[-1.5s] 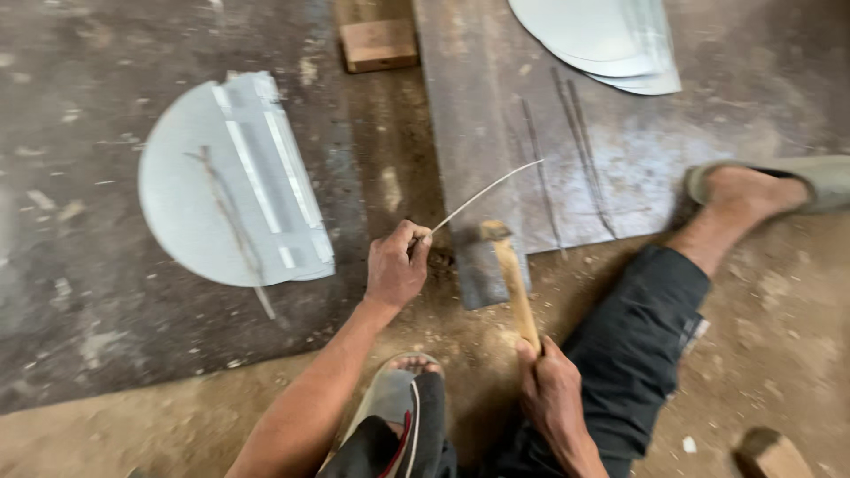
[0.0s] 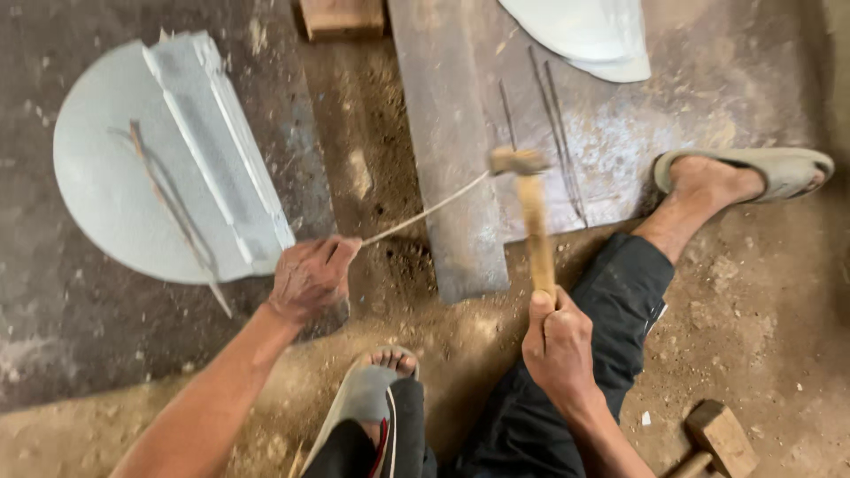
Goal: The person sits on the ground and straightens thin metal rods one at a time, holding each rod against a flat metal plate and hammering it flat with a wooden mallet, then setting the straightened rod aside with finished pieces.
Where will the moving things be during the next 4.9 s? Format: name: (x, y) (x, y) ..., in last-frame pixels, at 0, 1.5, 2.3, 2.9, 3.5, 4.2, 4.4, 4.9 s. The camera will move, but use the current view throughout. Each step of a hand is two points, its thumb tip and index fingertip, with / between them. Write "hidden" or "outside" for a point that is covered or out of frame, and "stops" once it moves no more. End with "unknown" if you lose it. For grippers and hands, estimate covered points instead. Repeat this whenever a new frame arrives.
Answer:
hammer with wooden handle: (535, 223) (536, 240) (497, 248) (538, 190) (510, 200) (496, 235) (492, 248) (474, 282)
thin metal rod: (422, 214) (387, 221) (415, 238) (437, 213) (446, 206) stops
left hand: (341, 258)/(352, 245) (314, 250)/(309, 251) (364, 293)/(366, 293) (406, 284)/(407, 288) (422, 280)/(423, 283) stops
right hand: (536, 289)/(533, 308) (532, 303)/(531, 320) (502, 303)/(511, 327) (525, 260)/(517, 289) (507, 259)/(509, 287) (502, 296)/(503, 322) (501, 309)/(503, 334) (493, 339)/(495, 354)

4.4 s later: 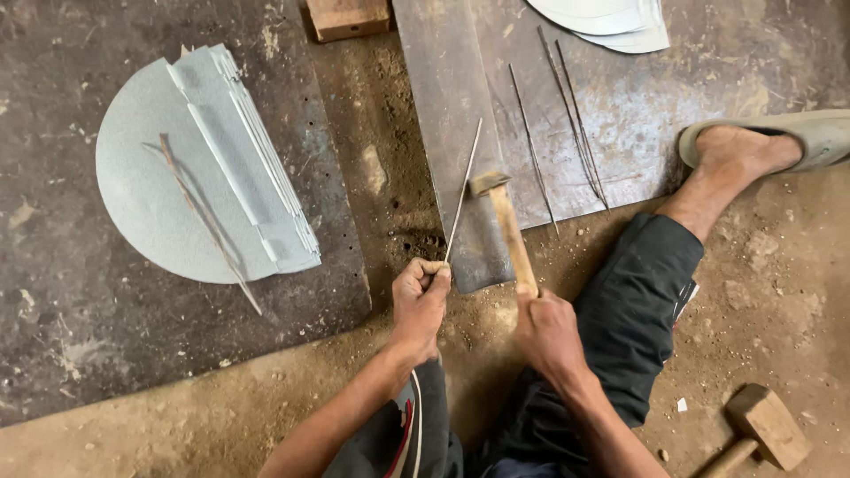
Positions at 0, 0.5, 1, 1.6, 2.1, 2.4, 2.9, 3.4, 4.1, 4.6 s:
hammer with wooden handle: (510, 235) (494, 270) (501, 237) (504, 178) (518, 165) (500, 180) (499, 201) (523, 251) (499, 258) (506, 263)
thin metal rod: (462, 197) (463, 195) (453, 206) (448, 209) (449, 209) (447, 216) (448, 217) (435, 223) (500, 85) (453, 210)
left hand: (446, 270)/(448, 271) (447, 269)/(448, 273) (437, 276)/(437, 282) (433, 281)/(432, 285) (436, 282)/(434, 286) (435, 283)/(434, 286) (439, 281)/(438, 286) (428, 267)/(433, 253) (510, 116)/(514, 104) (444, 263)/(450, 257)
right hand: (522, 295)/(525, 321) (515, 326)/(519, 341) (515, 289)/(524, 307) (518, 231)/(529, 261) (522, 230)/(533, 258) (518, 234)/(528, 261) (513, 257)/(526, 285) (537, 298)/(541, 321) (503, 310)/(508, 338) (511, 315)/(518, 346)

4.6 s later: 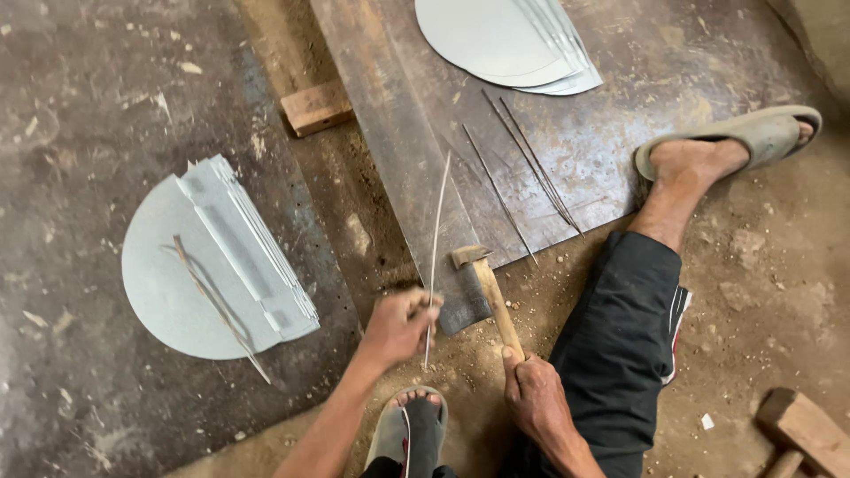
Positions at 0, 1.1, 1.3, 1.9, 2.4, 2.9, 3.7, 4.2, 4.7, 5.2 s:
hammer with wooden handle: (494, 301) (478, 268) (505, 271) (492, 297) (491, 243) (482, 212) (499, 244) (485, 250) (480, 237) (484, 273)
thin metal rod: (434, 260) (443, 273) stops
left hand: (434, 310)/(440, 304) (444, 323)/(441, 329) (445, 323)/(442, 329) (445, 323)/(443, 330) (446, 323)/(443, 331) (450, 324)/(443, 333) (453, 321)/(444, 329) stops
right hand: (507, 351)/(521, 382) (499, 321)/(517, 348) (513, 326)/(517, 346) (508, 350)/(516, 361) (501, 296)/(511, 310) (497, 262)/(510, 285) (511, 306)/(522, 330) (500, 300)/(518, 328) (496, 290)/(517, 319) (505, 323)/(519, 347)

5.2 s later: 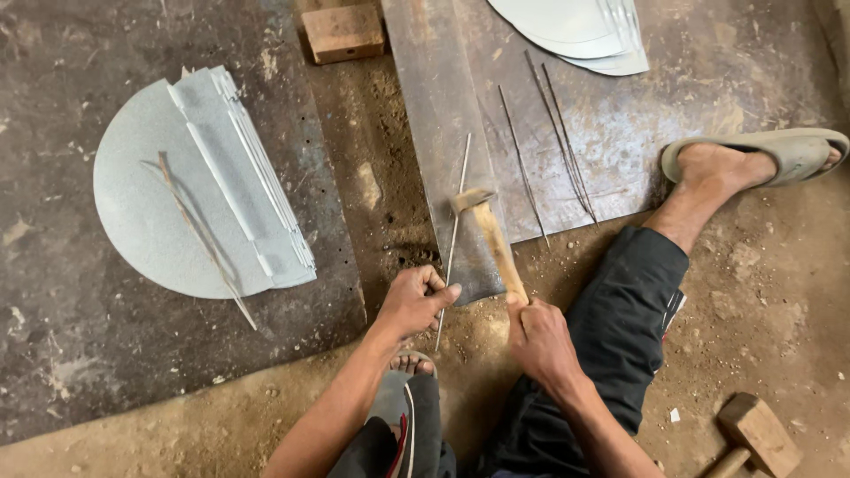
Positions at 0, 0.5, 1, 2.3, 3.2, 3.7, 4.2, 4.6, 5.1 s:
hammer with wooden handle: (497, 247) (501, 316) (485, 311) (490, 293) (508, 277) (524, 238) (541, 234) (516, 242) (513, 247)
thin metal rod: (453, 242) (430, 207) (545, 144) (526, 154) stops
thin metal rod: (202, 231) (202, 231) (202, 231) (183, 253) (469, 184) (458, 199) (442, 213) (417, 230) (416, 240)
left hand: (459, 288)/(441, 298) (446, 256)/(430, 264) (587, 178)/(542, 148) (193, 268)/(188, 273) (421, 216)/(418, 218) (413, 224)/(407, 224) (377, 243)/(376, 243) (351, 265)/(354, 258) (381, 259)/(387, 252)
right hand: (511, 300)/(520, 325) (516, 365)/(519, 380) (497, 363)/(506, 387) (498, 341)/(496, 348) (519, 332)/(519, 351) (523, 296)/(525, 322) (536, 294)/(537, 321) (535, 302)/(538, 323) (524, 304)/(536, 329)

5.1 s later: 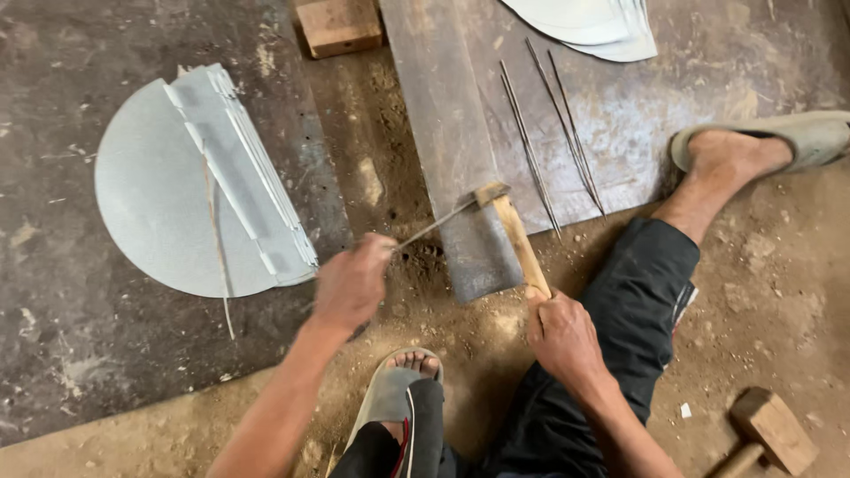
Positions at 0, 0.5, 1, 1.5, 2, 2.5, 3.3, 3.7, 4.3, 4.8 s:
hammer with wooden handle: (517, 239) (539, 245) (543, 256) (519, 259) (530, 255) (541, 252) (533, 249) (511, 257) (535, 240) (524, 243)
thin metal rod: (418, 235) (385, 249) (383, 248) (387, 247) (381, 246) (407, 256) (420, 247) (405, 252) (426, 231) (425, 229)
left hand: (383, 255)/(389, 248) (398, 245)/(403, 241) (392, 243)/(398, 240) (392, 246)/(394, 246) (387, 246)/(392, 243) (409, 252)/(403, 250) (428, 241)/(422, 244) (362, 280)/(366, 278) (363, 270)/(365, 263) (367, 269)/(369, 262)
right hand: (529, 297)/(542, 322) (541, 306)/(543, 331) (547, 311)/(539, 328) (535, 317)/(539, 335) (546, 315)/(546, 334) (544, 307)/(543, 324) (534, 305)/(537, 323) (522, 308)/(532, 327) (539, 296)/(540, 315) (532, 297)/(537, 309)

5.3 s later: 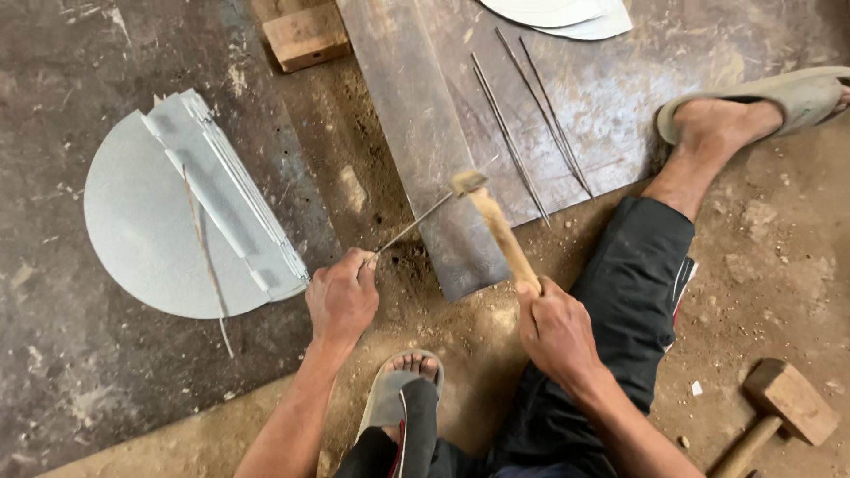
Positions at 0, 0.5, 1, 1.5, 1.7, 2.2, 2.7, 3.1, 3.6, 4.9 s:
hammer with wooden handle: (502, 232) (524, 227) (504, 227) (491, 244) (489, 250) (506, 272) (497, 251) (490, 249) (491, 244) (488, 156)
thin metal rod: (416, 223) (437, 211) (448, 202) (468, 182) (464, 184) (438, 226) (438, 213) (435, 210) (435, 213) (433, 235)
left hand: (368, 261)/(370, 253) (372, 275)/(376, 262) (392, 265)/(390, 256) (410, 243)/(406, 237) (410, 246)/(405, 240) (429, 266)/(428, 268) (437, 264)/(433, 267) (437, 261)/(433, 266) (436, 263)/(433, 267) (437, 285)/(434, 284)
right hand: (515, 289)/(526, 311) (538, 282)/(549, 309) (521, 284)/(535, 304) (514, 298)/(527, 315) (509, 299)/(518, 303) (516, 327)/(527, 354) (507, 301)/(518, 330) (504, 308)/(508, 323) (503, 293)/(507, 305) (501, 209)/(515, 241)

